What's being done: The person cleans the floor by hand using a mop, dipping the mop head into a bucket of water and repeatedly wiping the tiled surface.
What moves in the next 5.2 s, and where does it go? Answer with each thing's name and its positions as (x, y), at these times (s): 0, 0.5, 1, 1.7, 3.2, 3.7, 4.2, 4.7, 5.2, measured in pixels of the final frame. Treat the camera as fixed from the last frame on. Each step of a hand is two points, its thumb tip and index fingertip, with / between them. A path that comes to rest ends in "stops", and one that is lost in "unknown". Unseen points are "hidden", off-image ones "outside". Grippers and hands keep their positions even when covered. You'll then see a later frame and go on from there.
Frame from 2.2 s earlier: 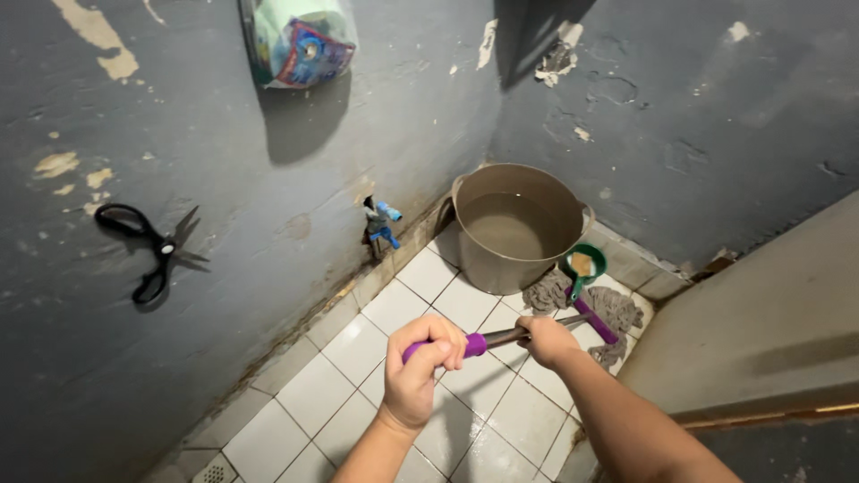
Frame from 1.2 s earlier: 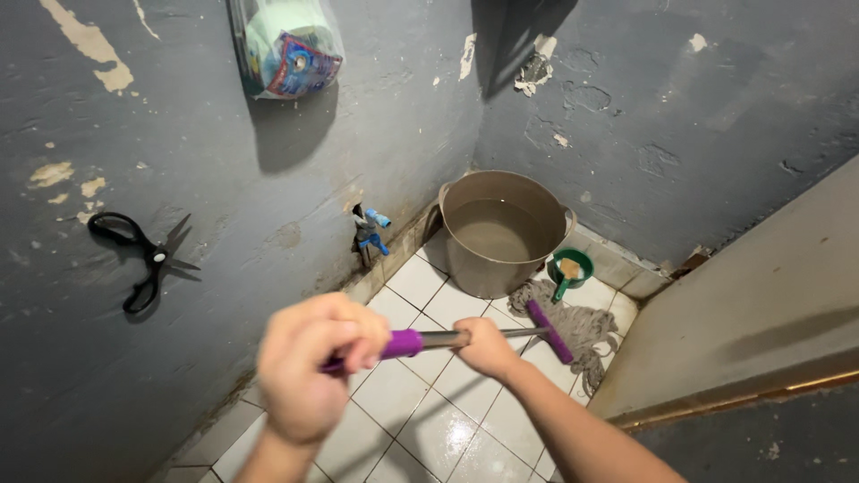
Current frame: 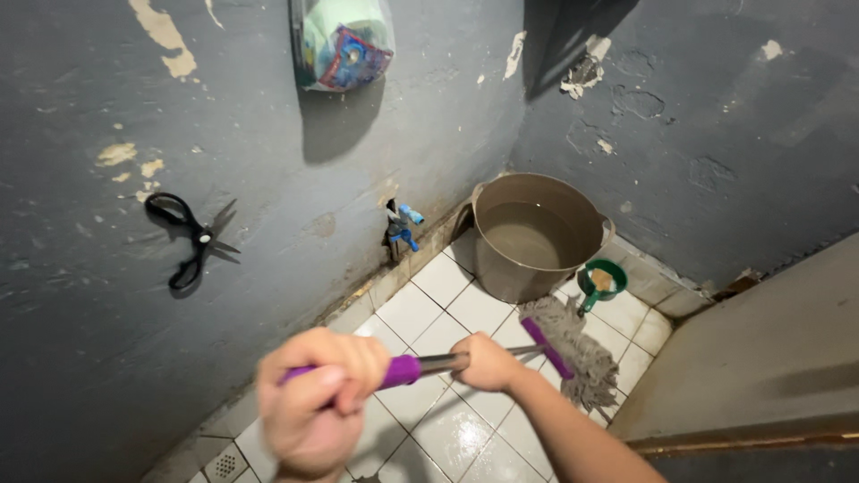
string mop with purple grip and metal pole: (448, 362) (487, 343) (428, 333) (304, 401) (291, 441) outside (293, 414) (367, 346) (352, 356)
left hand: (328, 376)/(336, 394) (417, 343)/(412, 369) (278, 296)/(276, 332) outside outside outside outside (108, 414)/(123, 426) (121, 425)/(122, 425)
right hand: (456, 374)/(460, 373) (486, 349)/(494, 349) (423, 343)/(434, 339) (313, 410)/(328, 406) (316, 437)/(327, 412) outside/(255, 482) (331, 410)/(336, 398) (389, 353)/(390, 341) (373, 364)/(375, 347)

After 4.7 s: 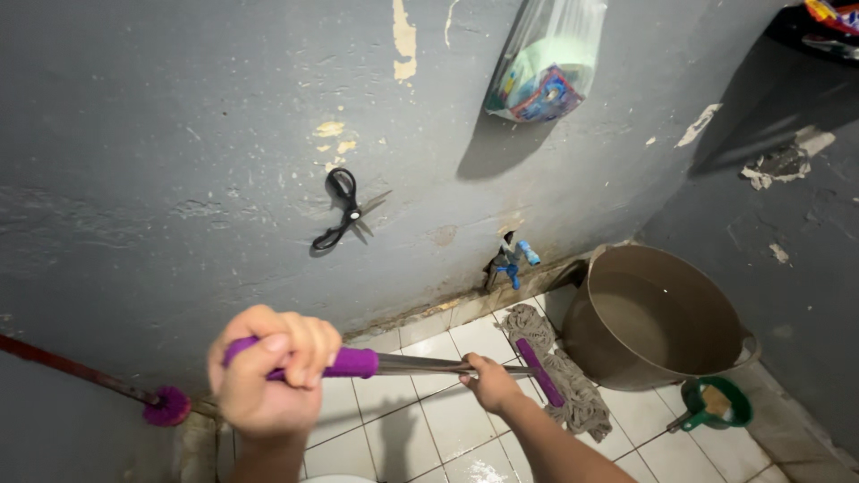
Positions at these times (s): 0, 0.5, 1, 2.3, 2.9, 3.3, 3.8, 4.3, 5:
string mop with purple grip and metal pole: (456, 368) (439, 370) (386, 378) (362, 356) (420, 344) (365, 360) (292, 409) (318, 381) (420, 338)
left hand: (273, 343)/(278, 357) (276, 355)/(277, 356) (141, 359)/(146, 382) (106, 346)/(125, 357) (252, 318)/(252, 325) (89, 363)/(87, 377) outside outside (261, 326)/(261, 331)
right hand: (460, 378)/(464, 366) (442, 381)/(448, 365) (392, 390)/(403, 372) (389, 369)/(386, 363) (442, 360)/(440, 351) (391, 372)/(389, 359) (315, 418)/(321, 404) (346, 393)/(349, 385) (438, 354)/(442, 340)

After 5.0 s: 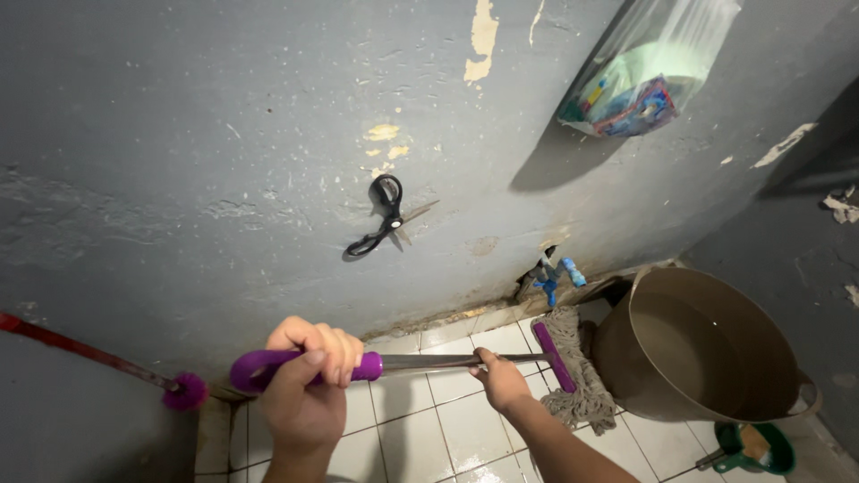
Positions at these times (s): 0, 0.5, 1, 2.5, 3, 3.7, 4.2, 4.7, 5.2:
string mop with purple grip and metal pole: (466, 361) (391, 376) (242, 410) (382, 407) (268, 424) (205, 450) (301, 435) (425, 402) (382, 407)
left hand: (315, 356)/(315, 361) (123, 344)/(121, 374) unknown
right hand: (473, 368)/(476, 354) (401, 382)/(413, 377) (244, 426)/(261, 411) (400, 399)/(394, 395) (284, 426)/(289, 414) (213, 474)/(216, 461) (316, 445)/(316, 429) (427, 395)/(432, 389) (383, 403)/(396, 391)

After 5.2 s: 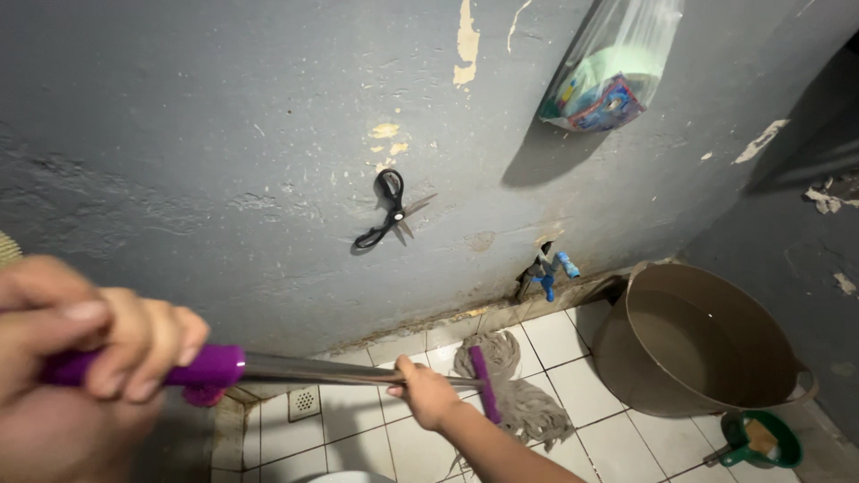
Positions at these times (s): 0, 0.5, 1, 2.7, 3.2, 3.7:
string mop with purple grip and metal pole: (387, 377) (273, 404) (263, 375) (270, 395) (215, 417) (288, 407)
right hand: (388, 387)/(401, 376) (277, 418)/(290, 402) (269, 390)/(281, 380) (288, 402)/(286, 394) (227, 438)/(226, 422) (300, 429)/(302, 416)

